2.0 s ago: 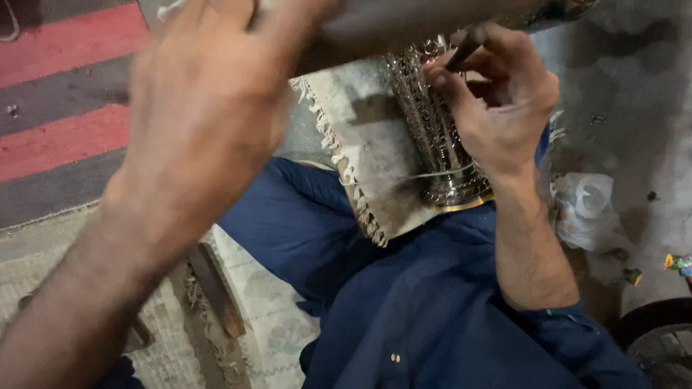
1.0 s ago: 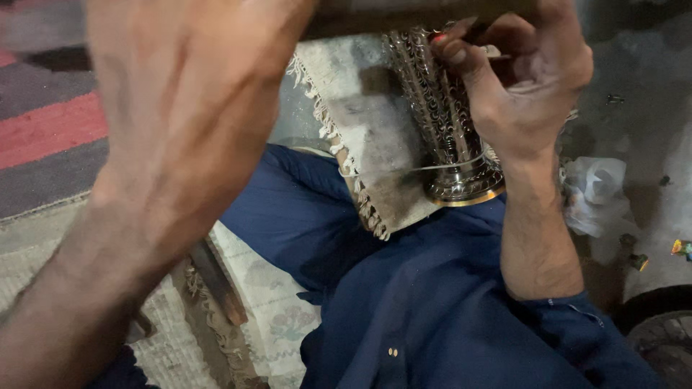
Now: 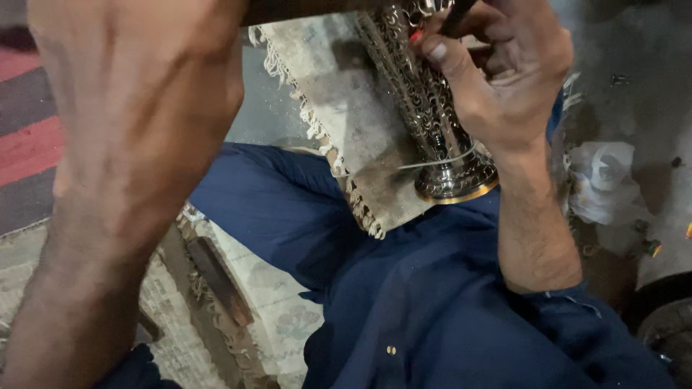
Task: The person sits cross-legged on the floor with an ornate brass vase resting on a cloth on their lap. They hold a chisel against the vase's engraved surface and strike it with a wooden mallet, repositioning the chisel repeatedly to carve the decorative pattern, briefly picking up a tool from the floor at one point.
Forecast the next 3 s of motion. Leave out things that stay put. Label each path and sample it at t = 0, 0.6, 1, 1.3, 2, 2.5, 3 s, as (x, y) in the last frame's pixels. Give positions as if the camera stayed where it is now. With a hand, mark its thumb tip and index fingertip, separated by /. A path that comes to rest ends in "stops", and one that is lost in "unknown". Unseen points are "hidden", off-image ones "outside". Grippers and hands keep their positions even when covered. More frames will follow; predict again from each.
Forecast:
wooden mallet stick: (276, 9) (249, 34) (274, 1) (238, 13) outside outside outside
left hand: (195, 44)/(216, 24) (264, 73)/(239, 16) (189, 43)/(202, 12) (199, 67)/(210, 40) (177, 50)/(187, 11) (186, 46)/outside (204, 40)/outside
right hand: (440, 34)/outside (446, 45)/outside (440, 41)/outside (445, 34)/outside (432, 36)/(451, 2) (428, 41)/outside (431, 39)/outside

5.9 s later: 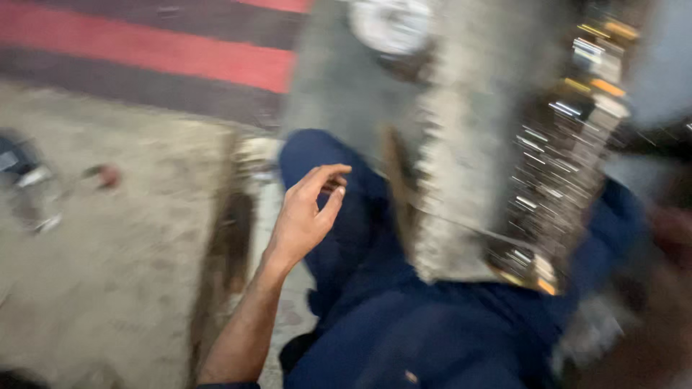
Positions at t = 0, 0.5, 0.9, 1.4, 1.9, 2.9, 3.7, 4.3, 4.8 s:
wooden mallet stick: (400, 189) (377, 145) (340, 131) (377, 71) (528, 89) (513, 74) (507, 70) (468, 52) (577, 32)
metal chisel: hidden (619, 147) (579, 127) (563, 127) (561, 125) (550, 128) (536, 127) (572, 124) (560, 135)
left hand: (337, 184)/(340, 162) (382, 160)/(379, 132) (350, 132)/(332, 94) (382, 156)/(373, 85) (435, 125)/(510, 37) (417, 92)/(501, 24) (412, 82)/(509, 5) (430, 101)/(467, 5) (465, 30)/(541, 3)

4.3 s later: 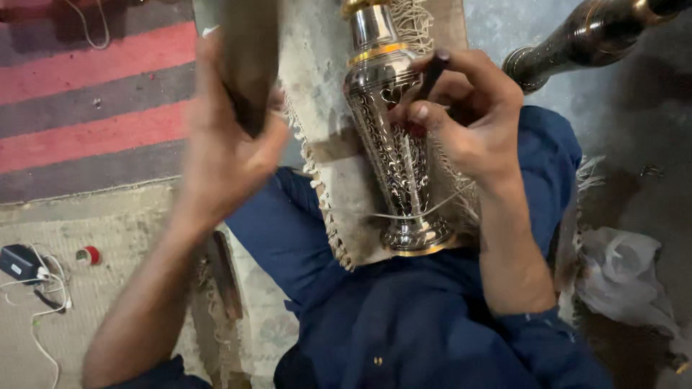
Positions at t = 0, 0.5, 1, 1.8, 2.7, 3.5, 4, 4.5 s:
wooden mallet stick: (249, 70) (301, 25) (234, 106) (248, 105) (239, 96) (251, 84) (262, 88) (216, 69)
metal chisel: (428, 80) (427, 94) (443, 65) (387, 81) (378, 78) (377, 82) (376, 82) (388, 83)
left hand: (277, 113)/(252, 23) (245, 51)/(284, 4) (303, 142)/(270, 84) (262, 153)/(221, 98) (228, 137)/(245, 60) (238, 130)/(237, 49) (231, 130)/(237, 63) (256, 116)/(208, 46)
right hand: (410, 108)/(419, 72) (410, 113)/(430, 82) (430, 83)/(440, 45) (390, 107)/(383, 54) (381, 106)/(375, 53) (382, 106)/(370, 58) (386, 108)/(370, 58) (391, 107)/(382, 58)

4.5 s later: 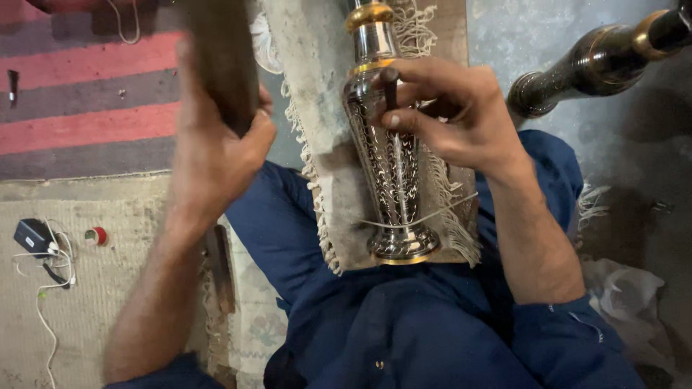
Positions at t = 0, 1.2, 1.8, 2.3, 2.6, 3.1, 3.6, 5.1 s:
wooden mallet stick: (227, 70) (239, 136) (277, 118) (234, 118) (278, 113) (251, 117) (253, 115) (241, 148)
metal chisel: (390, 95) (367, 92) (368, 90) (366, 88) (369, 88) (367, 88) (367, 91) (461, 74)
left hand: (261, 117)/(222, 48) (277, 178)/(245, 142) (257, 161)/(230, 107) (250, 155)/(225, 99) (253, 155)/(232, 95) (251, 153)/(229, 93) (249, 155)/(228, 102) (309, 176)/(277, 138)
right hand: (391, 119)/(385, 71) (382, 113)/(358, 72) (383, 108)/(362, 67) (378, 109)/(355, 69) (379, 109)/(354, 67) (378, 108)/(353, 67) (381, 108)/(356, 67) (439, 88)/(464, 54)

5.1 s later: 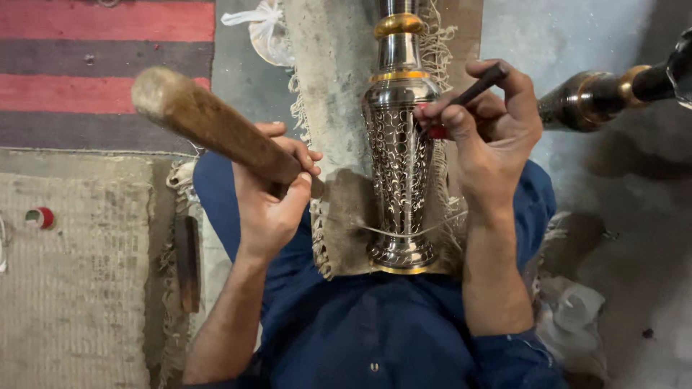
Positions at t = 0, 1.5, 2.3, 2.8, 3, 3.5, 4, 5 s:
wooden mallet stick: (238, 138) (294, 191) (294, 163) (272, 73) (288, 93) (294, 74) (287, 58) (294, 57)
metal chisel: (469, 94) (541, 218) (409, 68) (400, 77) (410, 64) stops
left hand: (304, 175)/(276, 132) (393, 256)/(436, 246) (296, 197)/(283, 163) (266, 130)/(261, 58) (262, 145)/(257, 66) (263, 123)/(260, 38) (254, 100)/(261, 27) (265, 99)/(266, 15)
right hand: (448, 105)/(473, 76) (506, 212)/(520, 193) (409, 92)/(401, 47) (407, 100)/(393, 58) (408, 88)/(398, 42) (403, 93)/(407, 46) (403, 91)/(404, 47) (412, 88)/(404, 38)

